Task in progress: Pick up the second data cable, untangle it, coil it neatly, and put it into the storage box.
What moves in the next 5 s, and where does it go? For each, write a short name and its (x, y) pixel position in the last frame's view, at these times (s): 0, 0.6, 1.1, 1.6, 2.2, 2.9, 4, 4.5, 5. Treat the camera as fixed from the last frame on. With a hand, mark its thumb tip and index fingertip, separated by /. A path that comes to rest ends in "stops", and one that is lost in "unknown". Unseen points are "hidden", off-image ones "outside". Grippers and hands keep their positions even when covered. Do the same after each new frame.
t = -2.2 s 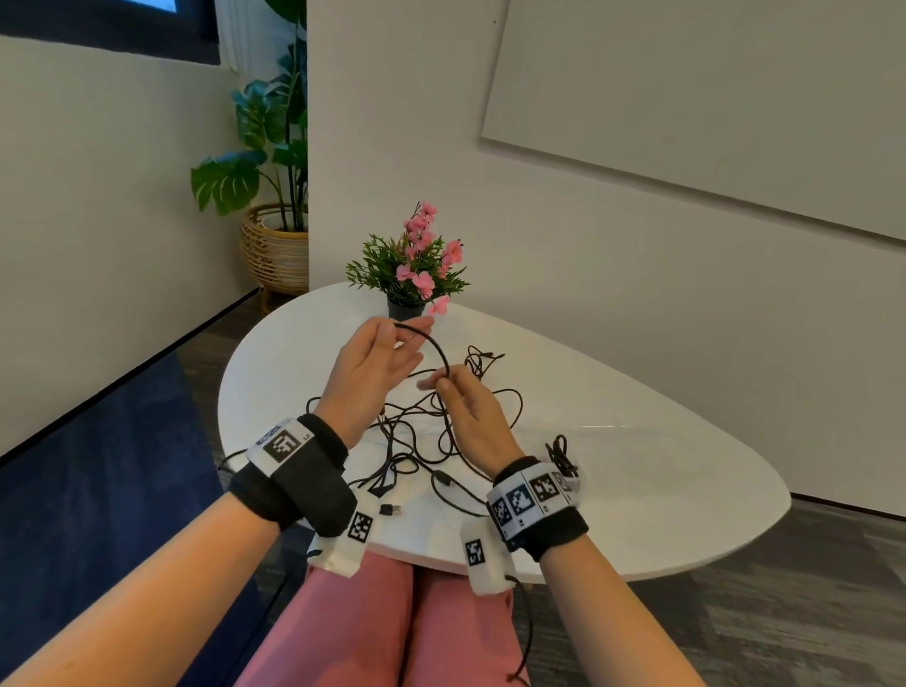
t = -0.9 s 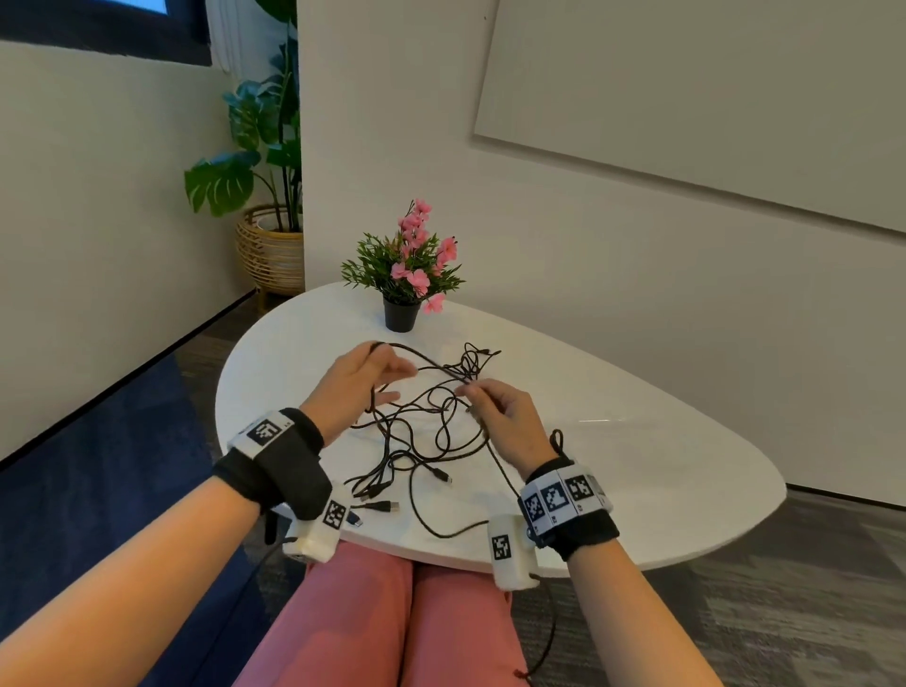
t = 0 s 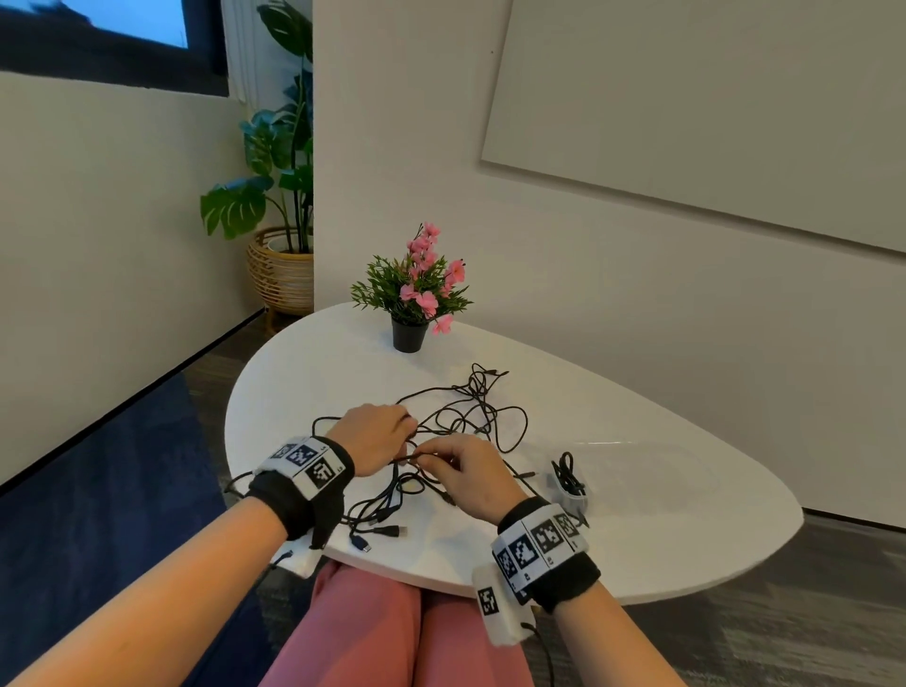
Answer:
black data cable: (409, 453) (432, 423) (399, 414) (422, 456) (424, 435) (357, 389) (390, 436) (398, 443) (413, 439)
left hand: (410, 419)/(406, 431) (433, 425)/(438, 440) (384, 378)/(408, 384) (417, 433)/(416, 448) (432, 430)/(438, 453) (347, 364)/(361, 367) (394, 395)/(400, 409) (400, 403)/(411, 415) (418, 404)/(432, 407)
right hand: (420, 455)/(411, 453) (450, 423)/(476, 449) (421, 457)/(416, 491) (445, 461)/(436, 457) (466, 439)/(468, 443) (453, 465)/(448, 488) (425, 499)/(404, 499) (460, 476)/(445, 476) (428, 486)/(426, 470)

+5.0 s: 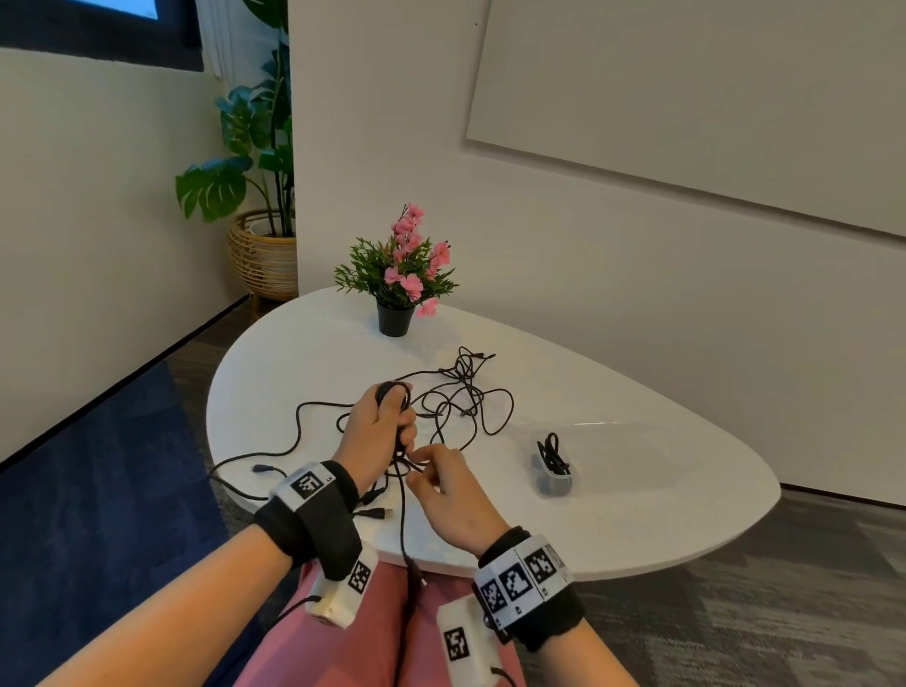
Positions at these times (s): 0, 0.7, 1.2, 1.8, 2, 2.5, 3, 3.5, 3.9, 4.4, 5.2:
black data cable: (396, 422) (428, 429) (430, 436) (433, 457) (433, 466) (441, 439) (428, 398) (449, 450) (448, 464) (472, 478) (490, 482)
left hand: (400, 387)/(414, 390) (426, 409)/(440, 430) (437, 441)/(437, 460) (444, 479)/(450, 477) (433, 486)/(427, 486) (431, 448)/(439, 446) (418, 400)/(419, 394) (442, 452)/(450, 455) (444, 468)/(452, 467) (461, 486)/(461, 482) (487, 480)/(500, 467)
right hand: (411, 469)/(410, 453) (439, 444)/(445, 440) (435, 450)/(435, 447) (438, 445)/(440, 445) (443, 459)/(438, 453) (453, 423)/(439, 416) (434, 440)/(422, 432) (453, 448)/(447, 448) (453, 471)/(448, 451) (466, 484)/(471, 469) (491, 490)/(497, 447)

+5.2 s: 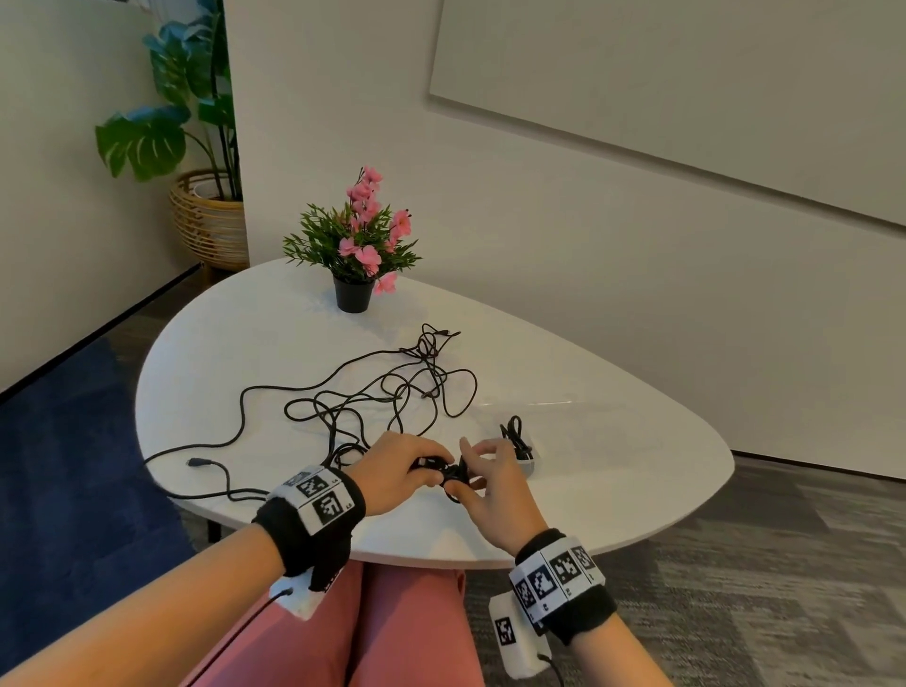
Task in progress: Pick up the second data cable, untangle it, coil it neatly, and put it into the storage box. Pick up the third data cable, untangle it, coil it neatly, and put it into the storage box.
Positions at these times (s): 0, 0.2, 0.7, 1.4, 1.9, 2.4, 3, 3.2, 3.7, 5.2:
black data cable: (447, 472) (444, 464) (429, 467) (546, 419) (532, 423) (533, 426) (517, 434) (520, 432) (520, 423) (527, 410)
left hand: (443, 471)/(458, 456) (439, 464)/(452, 450) (440, 466)/(446, 462) (403, 511)/(400, 485) (399, 513)/(400, 489) (394, 514)/(402, 490) (388, 530)/(399, 490) (388, 526)/(399, 493) (391, 509)/(397, 490) (350, 482)/(364, 461)
right hand: (448, 480)/(456, 435) (445, 478)/(458, 428) (435, 487)/(435, 468) (547, 432)/(557, 442) (534, 442)/(545, 456) (543, 445)/(557, 440) (513, 442)/(527, 451) (537, 435)/(548, 450) (536, 431)/(539, 439) (395, 452)/(389, 412)

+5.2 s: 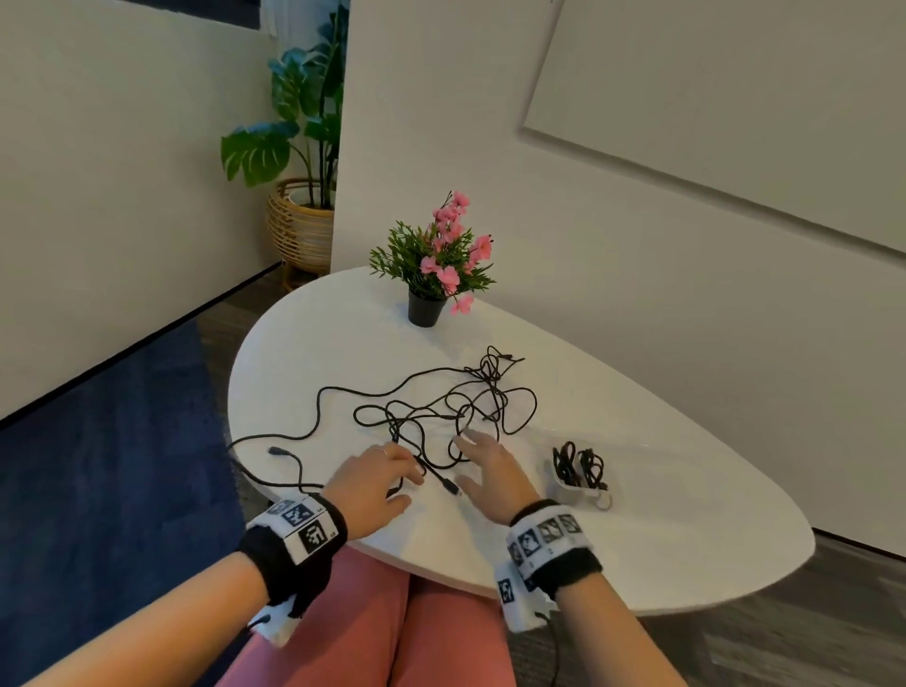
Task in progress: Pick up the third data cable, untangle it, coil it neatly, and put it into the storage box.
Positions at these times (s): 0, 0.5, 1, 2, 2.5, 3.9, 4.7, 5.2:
thick black data cable: (399, 428) (391, 418) (451, 422) (508, 433) (507, 398) (795, 241) (745, 243) (702, 68)
left hand: (413, 495)/(427, 476) (359, 469)/(389, 460) (429, 424)/(452, 426) (396, 444)/(405, 434) (456, 389)/(457, 383) (520, 378)/(504, 299) (543, 281)/(544, 283) (659, 81)/(666, 73)
right hand: (458, 472)/(454, 431) (496, 454)/(500, 427) (575, 451)/(586, 443) (650, 439)/(628, 428) (537, 427)/(533, 401) (676, 272)/(618, 303) (677, 266)/(641, 291) (596, 114)/(591, 124)

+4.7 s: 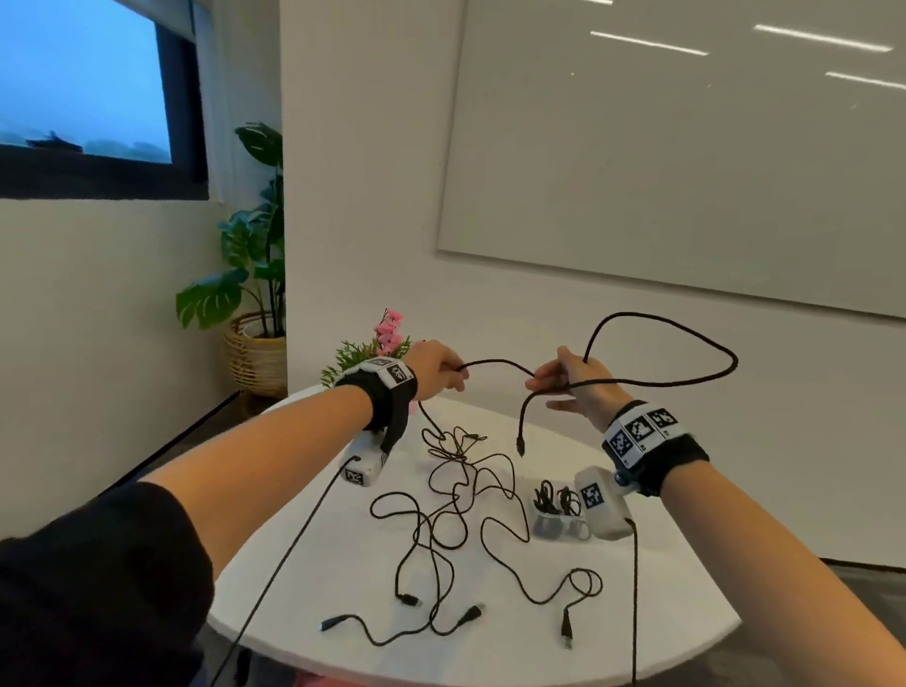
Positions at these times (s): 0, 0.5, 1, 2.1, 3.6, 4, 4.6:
thick black data cable: (602, 323) (527, 217) (608, 159) (437, 333) (448, 351) (511, 310) (470, 340)
tangle of thin black cables: (456, 493) (456, 493) (465, 493) (436, 491) stops
left hand: (462, 377)/(465, 377) (497, 234)/(504, 226) (477, 455)/(480, 443) (441, 296)/(429, 294) (434, 346)/(441, 351) (413, 409)/(413, 424) (391, 357)/(402, 355)
right hand: (557, 348)/(535, 372) (465, 256)/(464, 262) (585, 157)/(553, 178) (451, 313)/(448, 319) (451, 345)/(441, 357) (530, 301)/(508, 315) (497, 358)/(483, 368)

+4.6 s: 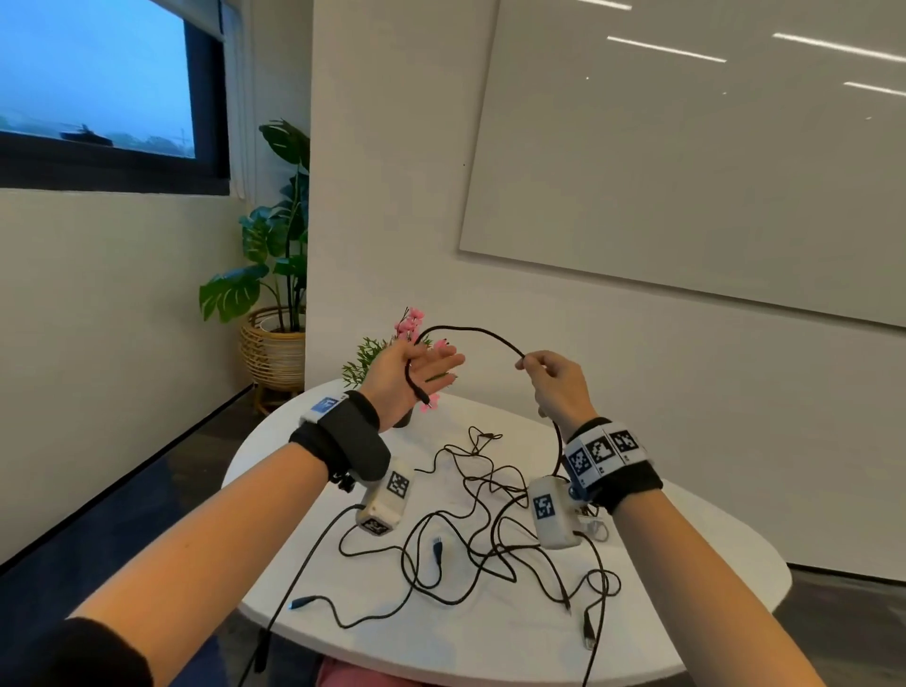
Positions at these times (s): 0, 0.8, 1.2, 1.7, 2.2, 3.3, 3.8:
thick black data cable: (503, 340) (467, 393) (484, 383) (471, 391) (471, 399) (499, 329) (464, 341)
left hand: (425, 355)/(437, 352) (434, 335)/(448, 352) (493, 391)/(475, 417) (442, 343)/(470, 352) (448, 350)/(473, 352) (428, 353)/(453, 362) (424, 310)/(451, 328)
right hand: (528, 358)/(514, 368) (479, 383)/(487, 411) (493, 360)/(492, 376) (500, 362)/(488, 371) (506, 347)/(493, 346) (530, 323)/(511, 348) (478, 362)/(465, 386)

